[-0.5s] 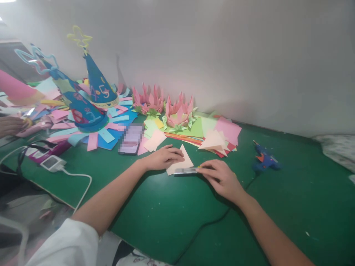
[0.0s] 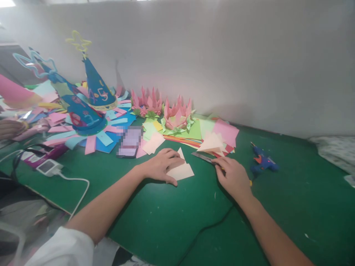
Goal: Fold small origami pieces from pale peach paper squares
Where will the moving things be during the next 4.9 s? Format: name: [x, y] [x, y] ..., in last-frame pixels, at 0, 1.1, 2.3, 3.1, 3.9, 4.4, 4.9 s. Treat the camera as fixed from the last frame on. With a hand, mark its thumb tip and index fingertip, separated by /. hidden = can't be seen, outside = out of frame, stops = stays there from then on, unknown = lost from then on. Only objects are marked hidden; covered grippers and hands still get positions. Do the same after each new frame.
yellow utility knife: [213, 160] [231, 159] stops
pale peach paper square: [180, 163] [185, 171] [190, 169] [187, 170] [189, 167] [191, 167] [185, 166]
pale peach paper offcut: [184, 173] [187, 180] hidden [154, 143] stops
left hand: [177, 187]/[186, 163] [180, 185]/[190, 169] [189, 176]/[191, 165] [171, 152]/[170, 154] [184, 159]/[190, 160] [187, 163]/[194, 168] [181, 163]/[186, 159]
right hand: [218, 165]/[213, 163] [198, 175]/[186, 164] [192, 171]/[192, 172] [201, 166]/[199, 169] [201, 166]/[194, 164] [206, 168]/[197, 169] [204, 169]/[197, 173]

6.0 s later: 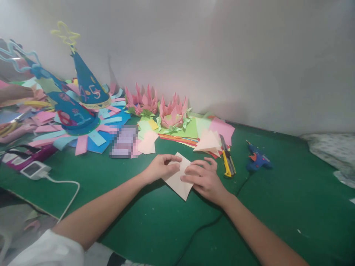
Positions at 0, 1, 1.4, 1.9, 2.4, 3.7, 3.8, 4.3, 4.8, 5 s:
pale peach paper square: [180, 176] [185, 164] [191, 167] [191, 168] [192, 170] [189, 170] [187, 164] [183, 161] stops
left hand: [180, 166]/[181, 162] [183, 161]/[180, 164] [191, 168]/[184, 169] [188, 166]/[180, 156] [188, 168]/[182, 164] [181, 168]/[190, 167] [179, 166]/[189, 163] [175, 163]/[184, 157] [173, 161]/[181, 155] [173, 161]/[180, 154]
right hand: [190, 177]/[181, 179] [196, 164]/[202, 155] [188, 172]/[186, 171] [190, 169]/[186, 165] [190, 170]/[187, 165] [192, 165]/[194, 175] [192, 165]/[196, 176] [189, 168]/[195, 180] [187, 174]/[190, 183] [187, 174]/[191, 184]

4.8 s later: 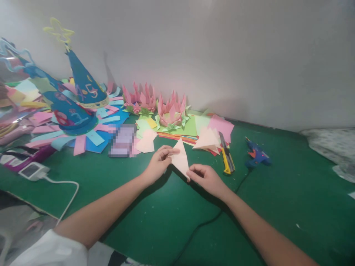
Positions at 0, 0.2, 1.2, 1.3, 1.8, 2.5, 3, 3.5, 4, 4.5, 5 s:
pale peach paper square: [180, 158] [180, 157] [179, 156] [180, 157] [188, 172] [187, 183] [187, 179] [185, 184] [186, 173] [181, 165] [183, 164]
left hand: [173, 159]/[181, 153] [172, 159]/[180, 152] [178, 157]/[178, 152] [179, 159]/[179, 153] [187, 172]/[187, 174] [185, 180]/[191, 183] [184, 178]/[191, 179] [177, 182]/[195, 185] [184, 179]/[192, 156] [180, 167]/[184, 149] [177, 168]/[183, 146]
right hand: [187, 172]/[190, 180] [186, 172]/[190, 181] [185, 175]/[191, 185] [185, 176]/[191, 185] [189, 168]/[194, 182] [193, 164]/[198, 178] [198, 159]/[195, 169] [196, 160]/[201, 174] [187, 170]/[192, 174] [197, 162]/[201, 165] [197, 163]/[201, 166]

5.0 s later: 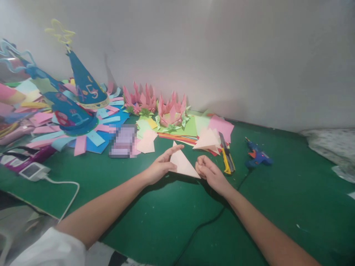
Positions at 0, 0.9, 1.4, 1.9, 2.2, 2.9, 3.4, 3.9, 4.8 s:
pale peach paper square: [183, 164] [180, 161] [187, 162] [187, 165] [188, 167] [188, 154] [188, 161] [190, 169] [188, 173]
left hand: [177, 169]/[184, 147] [185, 173]/[183, 144] [183, 164]/[181, 148] [173, 160]/[179, 161] [181, 161]/[180, 156] [176, 159]/[180, 160] [184, 168]/[186, 166] [186, 170]/[189, 169] [186, 173]/[188, 175]
right hand: [197, 164]/[201, 166] [187, 171]/[189, 157] [195, 162]/[196, 154] [203, 164]/[198, 164] [200, 167]/[204, 170] [197, 168]/[198, 163] [195, 168]/[193, 167] [193, 170]/[191, 172] [190, 172]/[191, 176]

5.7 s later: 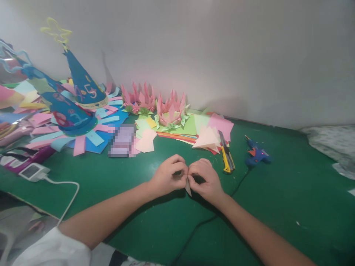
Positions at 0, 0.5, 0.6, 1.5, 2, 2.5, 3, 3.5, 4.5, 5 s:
pale peach paper square: [188, 182] [188, 185] [188, 183] [186, 178] [185, 174] [182, 171] [180, 171] [181, 165] [184, 172] [182, 176]
left hand: [185, 176]/[186, 177] [187, 173]/[185, 173] [186, 170]/[185, 171] [187, 167]/[183, 168] [186, 166]/[183, 167] [186, 163]/[181, 160] [185, 164]/[183, 163] [179, 151]/[187, 165] [185, 161]/[181, 162] [183, 159]/[175, 164]
right hand: [189, 175]/[190, 179] [191, 171]/[189, 174] [192, 170]/[188, 171] [189, 172]/[192, 165] [189, 168]/[194, 163] [187, 168]/[191, 165] [188, 167]/[185, 167] [192, 167]/[188, 168] [188, 169]/[190, 174] [185, 172]/[189, 177]

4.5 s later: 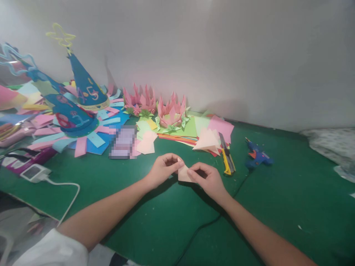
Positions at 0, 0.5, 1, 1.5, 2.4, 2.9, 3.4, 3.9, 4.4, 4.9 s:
pale peach paper square: [184, 174] [183, 178] [184, 175] [189, 170] [183, 172] [188, 172] [190, 170] [185, 173] [184, 169] [187, 172]
left hand: [185, 163]/[181, 164] [183, 161]/[175, 165] [184, 157]/[177, 164] [190, 164]/[182, 169] [187, 161]/[186, 165] [188, 163]/[183, 163] [187, 163]/[188, 161] [189, 165]/[181, 161] [190, 165]/[185, 164] [191, 168]/[189, 167]
right hand: [189, 171]/[190, 176] [185, 174]/[190, 179] [185, 172]/[191, 176] [189, 168]/[194, 173] [194, 168]/[196, 168] [193, 168]/[199, 164] [196, 167]/[202, 161] [195, 166]/[195, 167] [195, 169]/[193, 169] [195, 168]/[193, 169]

